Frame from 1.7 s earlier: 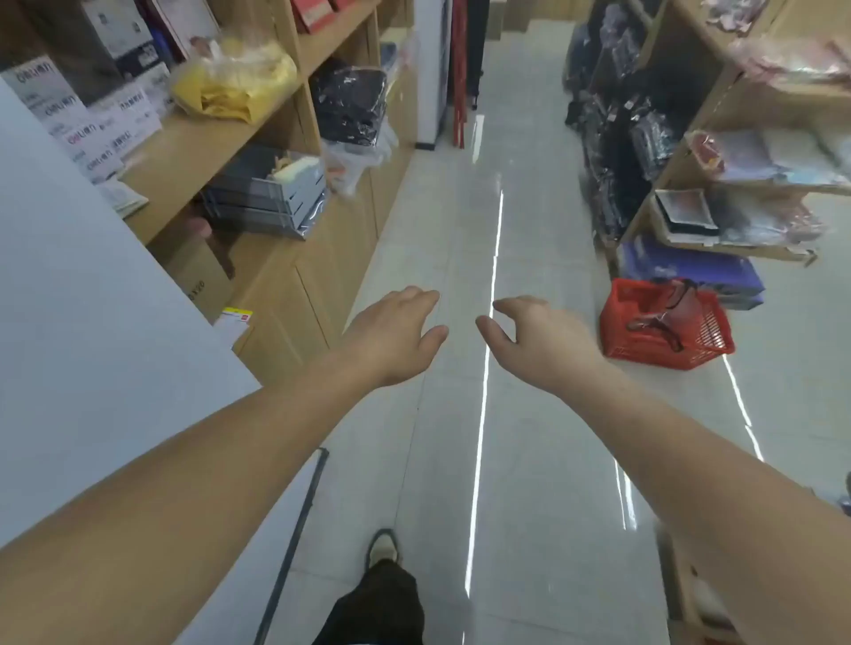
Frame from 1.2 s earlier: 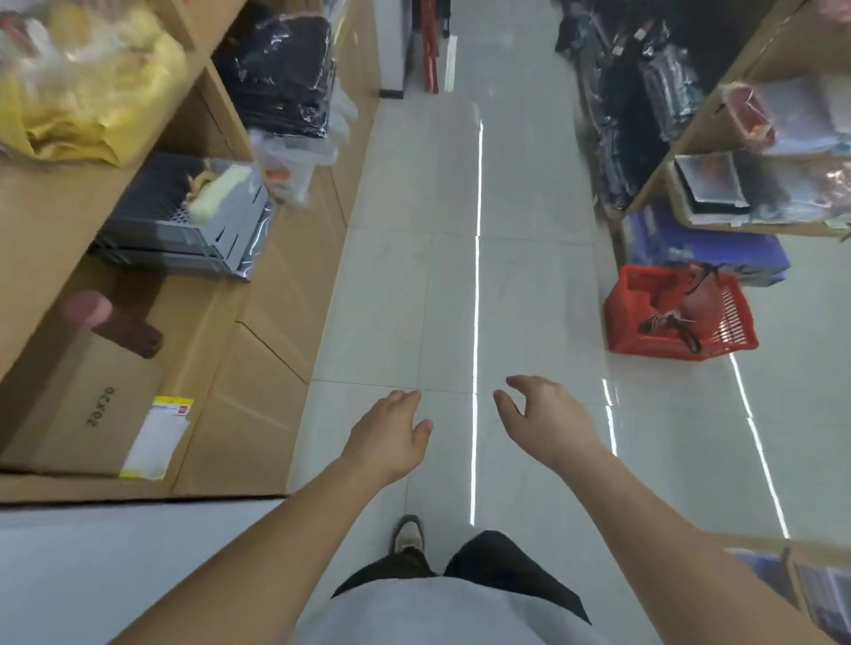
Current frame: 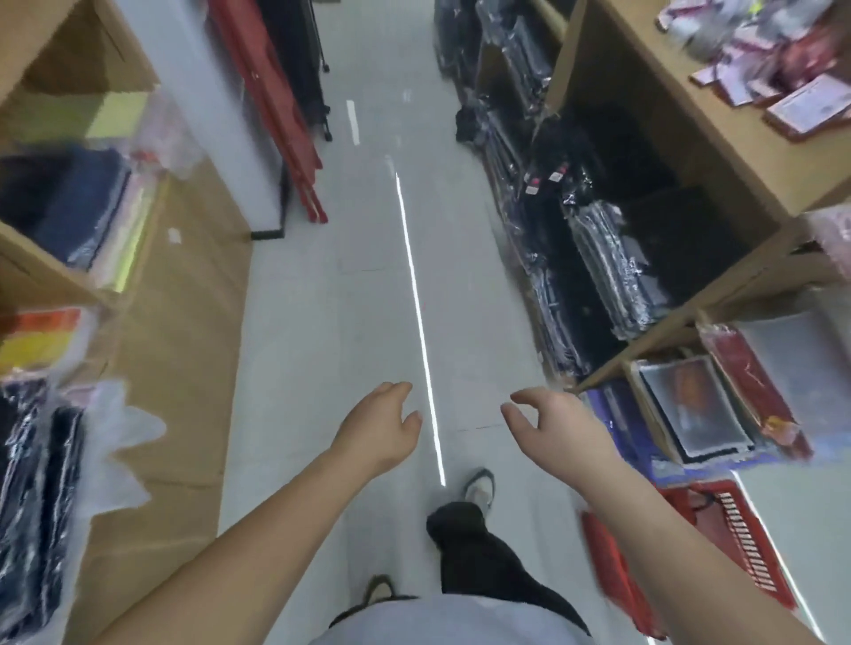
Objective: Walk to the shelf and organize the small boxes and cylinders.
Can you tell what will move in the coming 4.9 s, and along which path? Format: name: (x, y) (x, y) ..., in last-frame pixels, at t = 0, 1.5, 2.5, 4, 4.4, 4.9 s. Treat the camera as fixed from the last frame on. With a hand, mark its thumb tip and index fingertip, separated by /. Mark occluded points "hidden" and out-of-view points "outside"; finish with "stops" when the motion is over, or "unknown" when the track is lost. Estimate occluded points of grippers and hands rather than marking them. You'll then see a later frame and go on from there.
white-lidded jar with barcode label: hidden hidden (665, 72) (630, 3) outside outside
clear jar of metal clips: hidden hidden (709, 38) outside outside outside
left hand: (417, 407)/(407, 381) (648, 2)/(645, 5) (674, 25)/(688, 18) outside outside outside
right hand: (507, 403)/(511, 393) outside (691, 35)/(717, 25) outside outside outside

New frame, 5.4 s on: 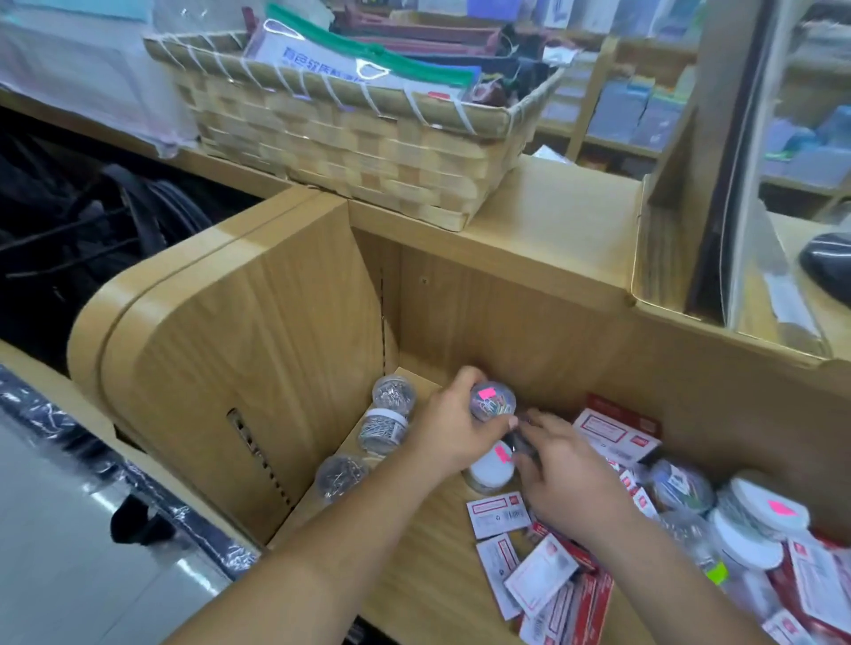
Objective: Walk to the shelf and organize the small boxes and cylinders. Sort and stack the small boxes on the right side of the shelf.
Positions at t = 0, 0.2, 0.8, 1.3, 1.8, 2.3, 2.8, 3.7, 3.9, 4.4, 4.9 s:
clear jar of colored clips with pink sticker: (491, 402) (485, 418) (440, 382) (419, 388) stops
clear jar of silver clips: (524, 439) (535, 458) (501, 404) (464, 396) (437, 422) (419, 434) stops
white-lidded jar with pink sticker: (492, 465) (492, 465) (492, 465) (492, 465) (492, 465) (492, 465) (490, 448) (471, 444) stops
flat red-and-white box: (439, 434) (439, 434) (439, 434) (442, 444) (428, 489) (416, 488) (423, 490) (481, 527) (505, 566) (501, 568) (486, 505)
left hand: (519, 422)/(484, 390) (494, 449)/(477, 404) (445, 396)/(430, 364) (415, 437)/(430, 428) (414, 539)/(422, 529) (414, 528)/(425, 522) (421, 536)/(436, 508) (472, 557)/(485, 513) (502, 603)/(513, 567) (493, 601)/(515, 556) (465, 528)/(470, 490)
right hand: (519, 457)/(514, 436) (531, 480)/(528, 462) (485, 418)/(492, 389) (452, 400)/(456, 384) (428, 434)/(436, 415) (483, 449)/(494, 445) (474, 459)/(493, 435) outside/(570, 583) outside/(602, 593) (608, 638)/(629, 578) (607, 633)/(631, 592)

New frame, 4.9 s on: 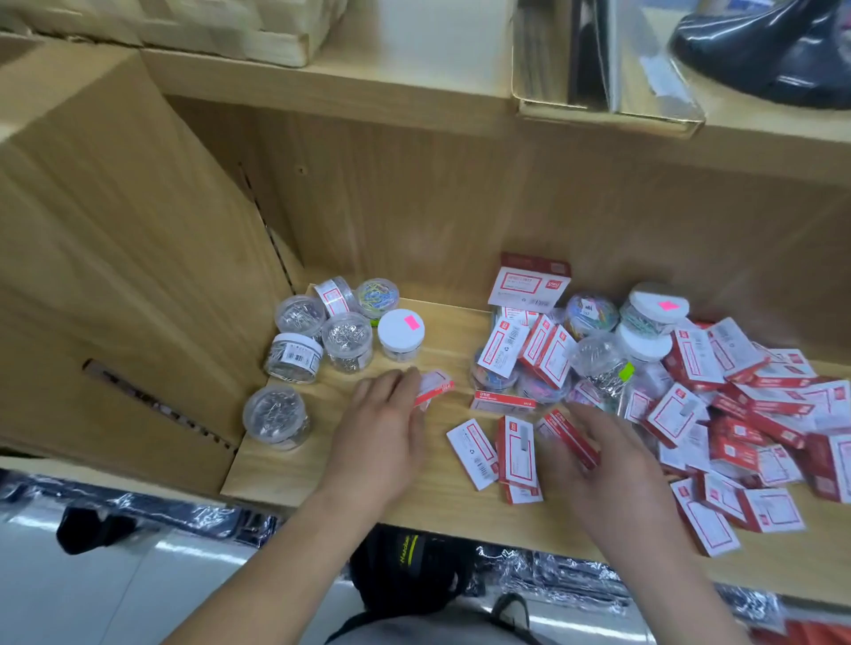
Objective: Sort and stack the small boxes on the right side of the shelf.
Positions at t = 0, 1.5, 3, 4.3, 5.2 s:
flat red-and-white box: (431, 387) (451, 435) outside hidden hidden
flat red-and-white box: hidden (490, 444) outside hidden hidden
flat red-and-white box: (517, 451) (574, 434) outside hidden hidden
large red-and-white staple box: (834, 465) (834, 465) (834, 465) outside outside
large red-and-white staple box: hidden (826, 407) (826, 407) outside outside
medium red-and-white staple box: hidden hidden (845, 377) (845, 377) (813, 374)
left hand: (414, 410)/(411, 377) (459, 475)/(481, 431) outside outside (812, 460)/(779, 417)
right hand: (549, 448)/(563, 411) (573, 459)/(573, 423) outside outside (808, 381)/(811, 356)

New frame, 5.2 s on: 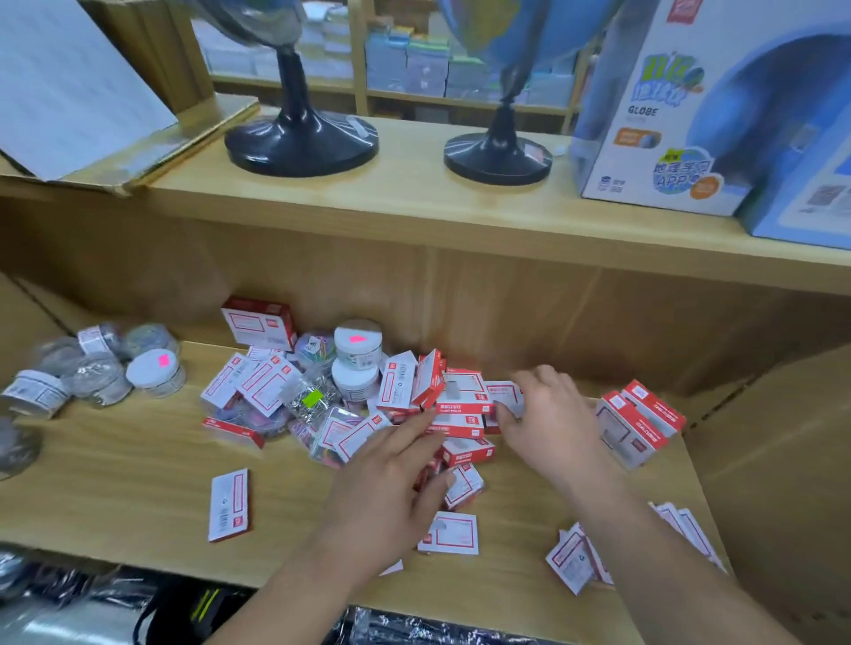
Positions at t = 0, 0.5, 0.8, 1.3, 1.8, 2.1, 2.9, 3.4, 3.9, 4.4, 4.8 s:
medium red-and-white staple box: (503, 399) (514, 397) (568, 422) (541, 466) (541, 466) (541, 466) (541, 466) hidden hidden hidden hidden
medium red-and-white staple box: (461, 388) (461, 388) (479, 398) (553, 428) stops
medium red-and-white staple box: hidden hidden hidden (451, 450) (451, 450) (451, 450) (451, 450) (451, 450) (445, 450) (486, 453) (484, 455)
flat red-and-white box: (448, 533) (448, 533) (448, 533) (448, 533) (448, 533) (444, 549) (534, 522) (643, 489) hidden hidden hidden
flat red-and-white box: (406, 533) (406, 533) (406, 533) (406, 533) (406, 533) (385, 557) (487, 496) (607, 476) hidden hidden hidden
flat red-and-white box: (375, 541) (375, 541) (375, 541) (375, 541) (374, 554) (373, 562) (434, 561) (578, 572) hidden hidden hidden
small thick red-and-white box: (403, 492) (403, 492) (403, 492) (403, 492) (403, 492) (403, 492) (403, 492) (403, 492) (403, 492) (434, 483) (422, 513)
small thick red-and-white box: (461, 484) (461, 484) (461, 484) (461, 484) (461, 484) (461, 484) (461, 484) (461, 484) (461, 484) (483, 490) (493, 492)
left hand: (448, 476)/(443, 438) (472, 461)/(441, 411) (478, 456)/(452, 415) (555, 501)/(537, 454) (399, 513)/(401, 490) (391, 599)/(381, 501) (456, 607)/(433, 527) (582, 539)/(579, 482) (400, 525)/(387, 472) (442, 506)/(432, 461) (426, 537)/(428, 484)
right hand: (499, 406)/(515, 384) (502, 415)/(527, 370) (589, 444)/(565, 405) (579, 428)/(581, 410) (466, 548)/(461, 501) (445, 577)/(433, 515) (510, 528)/(523, 492) (614, 492)/(629, 463) (444, 501)/(449, 451) (469, 510)/(482, 466) (481, 523)/(504, 499)

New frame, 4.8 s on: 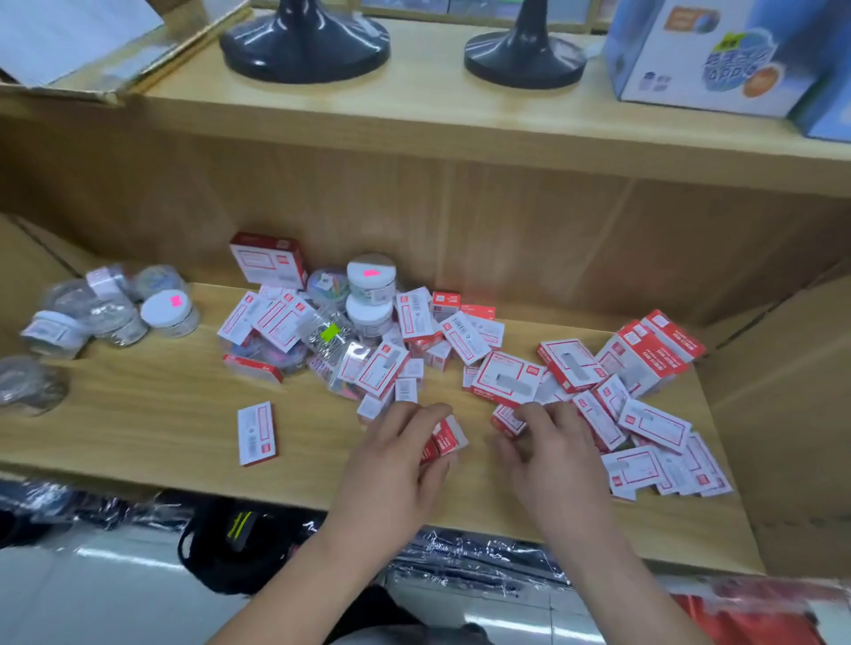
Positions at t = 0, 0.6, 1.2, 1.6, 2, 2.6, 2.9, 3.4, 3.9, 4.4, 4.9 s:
flat red-and-white box: (255, 434) (225, 435) (196, 436) (144, 397) (128, 387) stops
medium red-and-white staple box: (508, 379) (508, 379) (508, 379) (508, 379) (508, 379) (508, 379) (508, 379) (508, 379) (508, 371) (465, 408) (578, 379)
small thick red-and-white box: (443, 436) (279, 420) (215, 402) (160, 356) (154, 369) stops
small thick red-and-white box: (509, 419) (477, 440) (274, 413) (196, 388) stops
flat red-and-white box: (253, 368) (253, 368) (253, 368) (253, 368) (253, 368) (233, 387) (283, 404) (540, 427) stops
flat red-and-white box: (380, 368) (380, 368) (380, 368) (380, 368) (380, 368) (380, 368) (380, 368) (380, 368) (380, 368) (387, 386) (379, 384)
left hand: (447, 458)/(448, 410) (282, 441)/(267, 404) (212, 443)/(184, 401) (147, 397)/(132, 344) (181, 428)/(187, 393) (138, 419)/(140, 388) (245, 435)/(264, 391) (412, 462)/(431, 425) (376, 405)/(378, 353) (385, 425)/(380, 383) (434, 405)/(443, 372)
right hand: (498, 446)/(520, 424) (456, 455)/(487, 450) (243, 435)/(266, 413) (171, 413)/(184, 391) (239, 399)/(248, 360) (230, 390)/(232, 390) (282, 407)/(278, 402) (533, 429)/(549, 445) (436, 409)/(463, 371) (433, 414)/(477, 386) (552, 387)/(583, 362)

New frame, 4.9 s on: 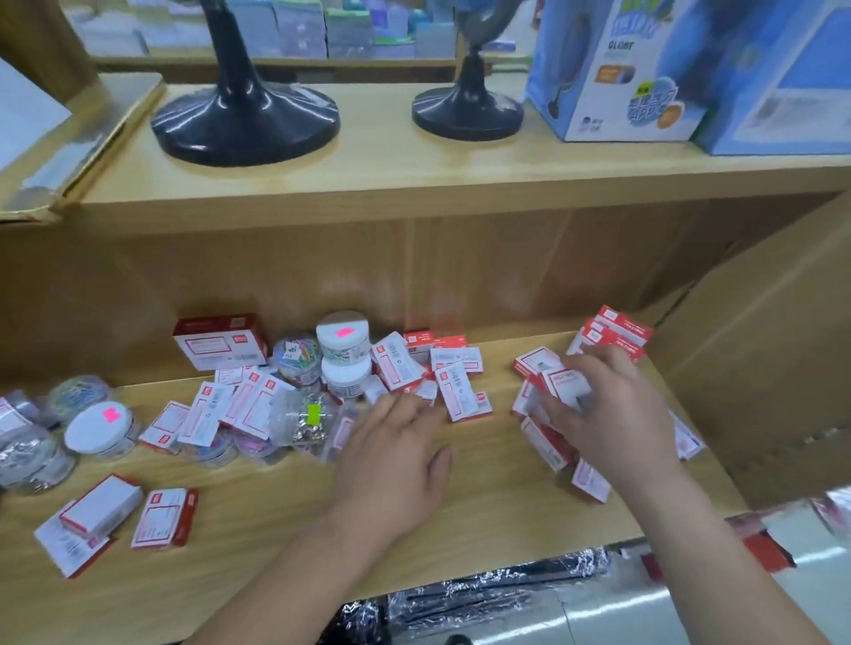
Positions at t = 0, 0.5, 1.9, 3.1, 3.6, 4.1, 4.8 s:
medium red-and-white staple box: (565, 387) (621, 384) (611, 389) (611, 389) (611, 389) (611, 389) hidden
flat red-and-white box: (376, 443) (366, 443) (381, 433) (426, 431) (617, 381) (634, 385) hidden
tiny red-and-white box: hidden hidden (417, 462) hidden (434, 445) (428, 444) (327, 490)
tiny red-and-white box: hidden hidden hidden hidden hidden (378, 482) (259, 522)
left hand: (446, 451)/(442, 415) (478, 454)/(493, 413) (388, 476)/(389, 427) (410, 445)/(411, 413) (423, 462)/(426, 441) (378, 503)/(379, 468) (255, 544)/(255, 506)
right hand: (544, 400)/(564, 369) (588, 408)/(606, 375) (543, 374)/(529, 359) (435, 450)/(432, 409) (616, 386)/(626, 363) (442, 466)/(450, 438) (331, 514)/(328, 502)

